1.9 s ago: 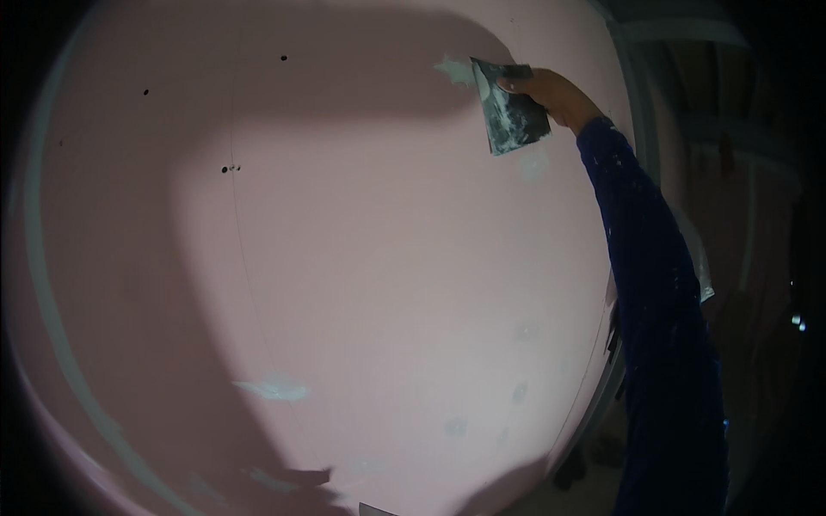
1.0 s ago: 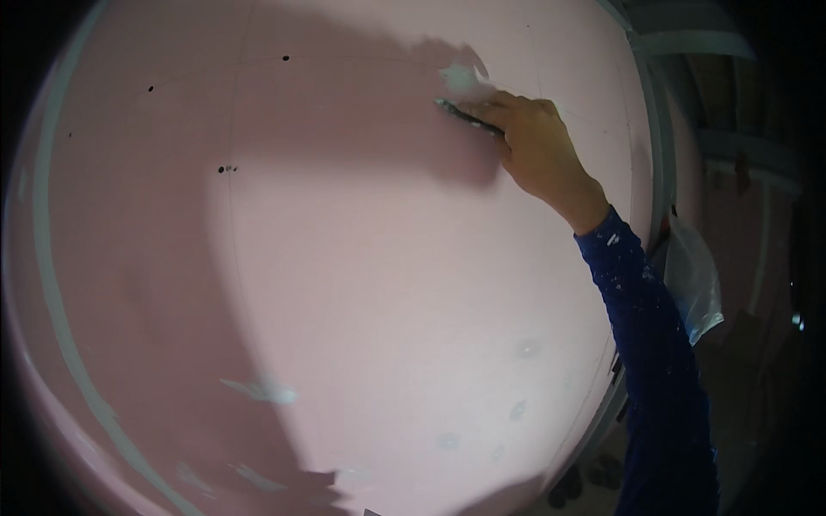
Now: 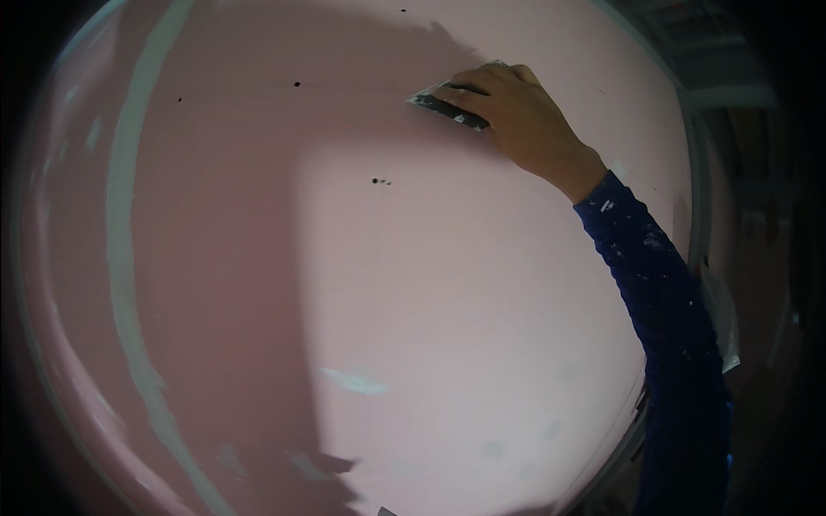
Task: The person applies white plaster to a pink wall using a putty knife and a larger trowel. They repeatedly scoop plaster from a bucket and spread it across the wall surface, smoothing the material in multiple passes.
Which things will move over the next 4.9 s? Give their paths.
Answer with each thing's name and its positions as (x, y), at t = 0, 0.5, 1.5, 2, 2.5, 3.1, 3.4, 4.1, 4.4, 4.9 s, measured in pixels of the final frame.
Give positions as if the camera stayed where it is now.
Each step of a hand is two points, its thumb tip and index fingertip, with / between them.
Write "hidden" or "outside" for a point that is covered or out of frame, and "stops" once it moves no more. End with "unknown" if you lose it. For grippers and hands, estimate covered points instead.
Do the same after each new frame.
rectangular metal scraper: (460, 101) (506, 103) (507, 83) (437, 126) (441, 100) (474, 117) (489, 79) (481, 117) (501, 87) (412, 182)
wide triangular putty knife with plaster: (386, 512) (365, 515) outside outside outside outside outside outside outside outside
right hand: (485, 113)/(446, 93) (526, 115)/(500, 92) (489, 70)/(498, 60) (471, 133)/(451, 123) (473, 100)/(440, 89) (503, 129)/(464, 107) (502, 100)/(486, 85) (470, 110)/(479, 85) (471, 75)/(486, 52) (438, 200)/(389, 182)

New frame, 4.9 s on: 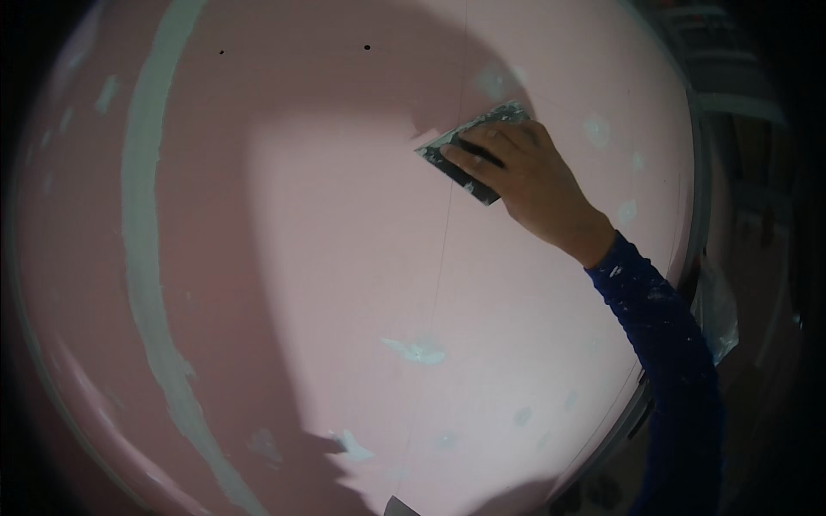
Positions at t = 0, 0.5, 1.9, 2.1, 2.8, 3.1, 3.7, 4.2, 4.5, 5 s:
rectangular metal scraper: (472, 152) (543, 194) (596, 407) (559, 258) (528, 199) (562, 115) (589, 135) (475, 14) (475, 56) (475, 19)
wide triangular putty knife with plaster: (399, 508) outside (439, 506) (383, 515) outside (310, 506) (317, 500) (335, 498) (324, 492) (314, 505)
left hand: outside outside outside outside outside/(299, 515) outside/(298, 510) outside/(309, 514) outside/(319, 510) outside/(312, 508) outside
right hand: (493, 171)/(452, 150) (560, 208)/(537, 172) (601, 428)/(575, 444) (613, 260)/(571, 246) (562, 210)/(529, 161) (580, 128)/(564, 102) (580, 111)/(593, 110) (514, 28)/(483, 11) (507, 67)/(473, 38) (486, 25)/(483, 21)

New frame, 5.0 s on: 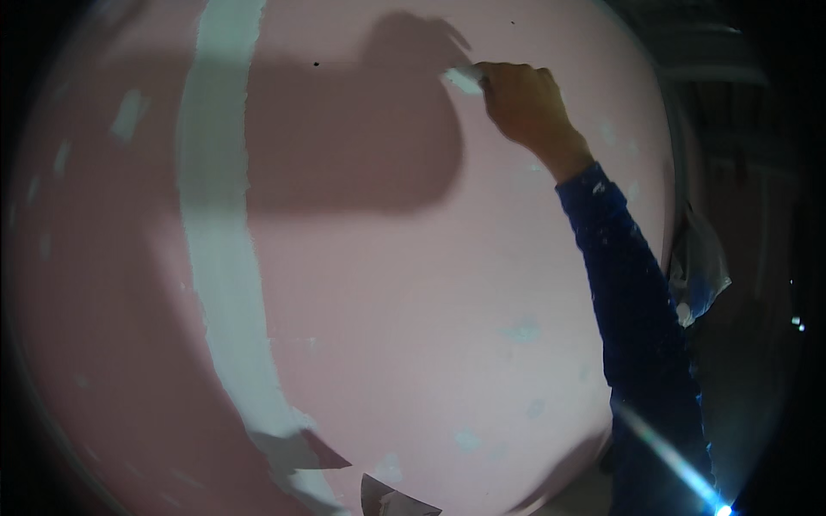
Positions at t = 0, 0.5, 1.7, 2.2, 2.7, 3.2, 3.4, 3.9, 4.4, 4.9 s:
rectangular metal scraper: (475, 74) (531, 77) (366, 113) (423, 124) (379, 153) (193, 248) (132, 256) (80, 279) (53, 287) (64, 253)
wide triangular putty knife with plaster: (392, 501) (381, 509) (402, 511) outside hidden hidden hidden (117, 422) hidden hidden
left hand: outside outside outside outside outside (220, 509)/(218, 498) (178, 491)/(179, 480) (115, 442)/(116, 434) (78, 423)/(82, 419) (74, 402)/(80, 397)
right hand: (485, 80)/(479, 73) (510, 55)/(518, 48) (385, 124)/(378, 115) (396, 129)/(418, 88) (390, 163)/(387, 143) (194, 253)/(194, 240) (127, 260)/(132, 247) (73, 276)/(74, 266) (48, 282)/(49, 275) (60, 253)/(62, 243)

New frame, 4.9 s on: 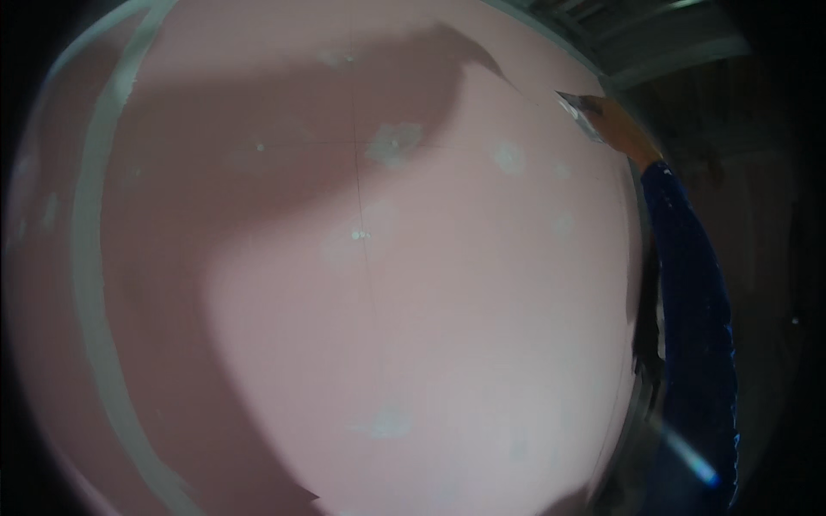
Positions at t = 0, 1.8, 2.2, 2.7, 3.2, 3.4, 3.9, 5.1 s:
rectangular metal scraper: (583, 115) (619, 83) (598, 64) (604, 89) (642, 127) (634, 123) (638, 124) (693, 240)
wide triangular putty knife with plaster: hidden hidden (644, 293) hidden hidden hidden hidden (692, 320)
left hand: outside (710, 339)/(687, 344) (698, 316)/(674, 315) (693, 315)/(664, 330) (695, 341)/(666, 351) (700, 330)/(675, 333) (704, 327)/(681, 332) (712, 317)/(694, 330)
right hand: (584, 107)/(577, 96) (615, 71)/(615, 70) (603, 65)/(598, 62) (607, 85)/(602, 80) (646, 126)/(642, 123) (640, 130)/(635, 121) (643, 127)/(639, 126) (700, 245)/(694, 236)

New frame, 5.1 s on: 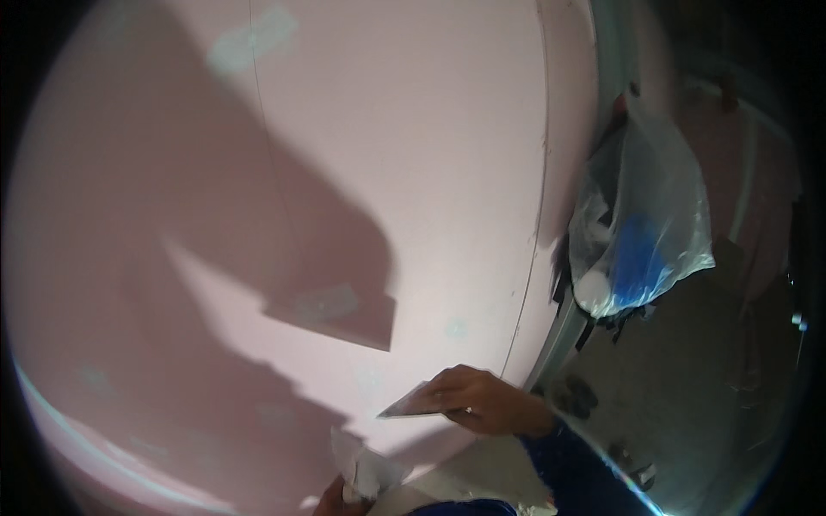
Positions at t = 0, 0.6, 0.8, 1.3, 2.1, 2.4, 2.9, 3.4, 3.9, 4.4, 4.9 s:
rectangular metal scraper: (416, 402) (427, 446) (445, 429) (443, 476) (479, 438) (429, 471) (370, 454) (368, 456) (424, 512) (428, 506) (422, 475)
wide triangular putty knife with plaster: (364, 467) (388, 469) (376, 469) (384, 481) (390, 488) (337, 499) (289, 489) (280, 490) (340, 492) (374, 501) (336, 485)
left hand: (375, 499)/(359, 476) (388, 495)/(381, 471) (379, 500)/(376, 477) (386, 505)/(381, 489) (377, 514)/(375, 494) outside/(337, 505) (284, 511)/(285, 500) (273, 512)/(278, 500) (317, 504)/(326, 493) (348, 509)/(354, 500) (329, 507)/(327, 499)
right hand: (440, 416)/(407, 405) (445, 459)/(422, 446) (457, 432)/(446, 423) (427, 459)/(428, 468) (496, 438)/(485, 430) (437, 467)/(436, 453) (378, 447)/(405, 436) (383, 439)/(404, 434) (417, 508)/(417, 495) outside (422, 482)/(422, 469)

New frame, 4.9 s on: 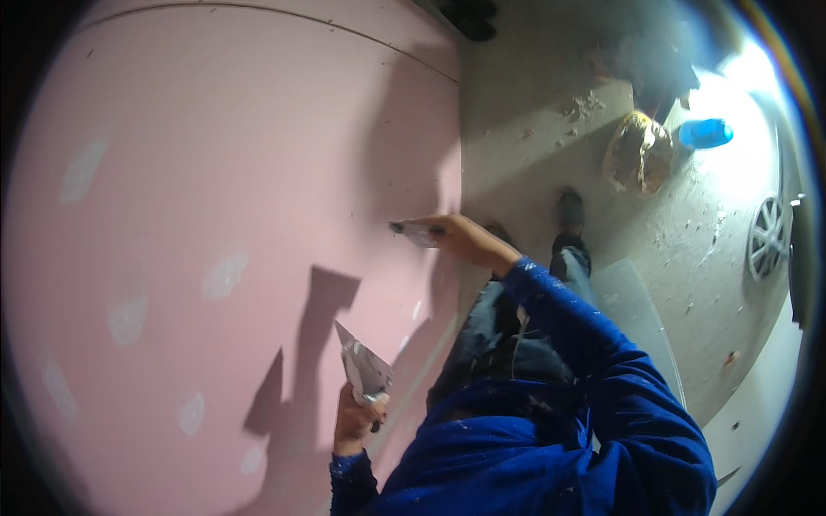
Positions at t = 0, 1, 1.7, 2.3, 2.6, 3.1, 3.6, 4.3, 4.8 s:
rectangular metal scraper: (419, 231) (361, 213) (379, 198) (379, 186) (398, 194) (378, 199) (434, 184) (406, 123) (380, 102)
wide triangular putty knife with plaster: (364, 368) (361, 378) (364, 381) (359, 386) (360, 381) (367, 384) (384, 379) (429, 233) (462, 211)
left hand: (386, 399)/(380, 388) (376, 406)/(365, 386) (379, 411)/(373, 393) (378, 412)/(369, 395) (377, 408)/(370, 389) (381, 411)/(372, 390) (403, 403)/(400, 395) (452, 245)/(432, 229) (477, 228)/(458, 213)
right hand: (430, 238)/(411, 223) (375, 229)/(362, 206) (381, 191)/(383, 182) (390, 209)/(382, 182) (403, 206)/(396, 187) (383, 203)/(384, 194) (428, 173)/(430, 169) (420, 131)/(403, 117) (402, 99)/(374, 101)

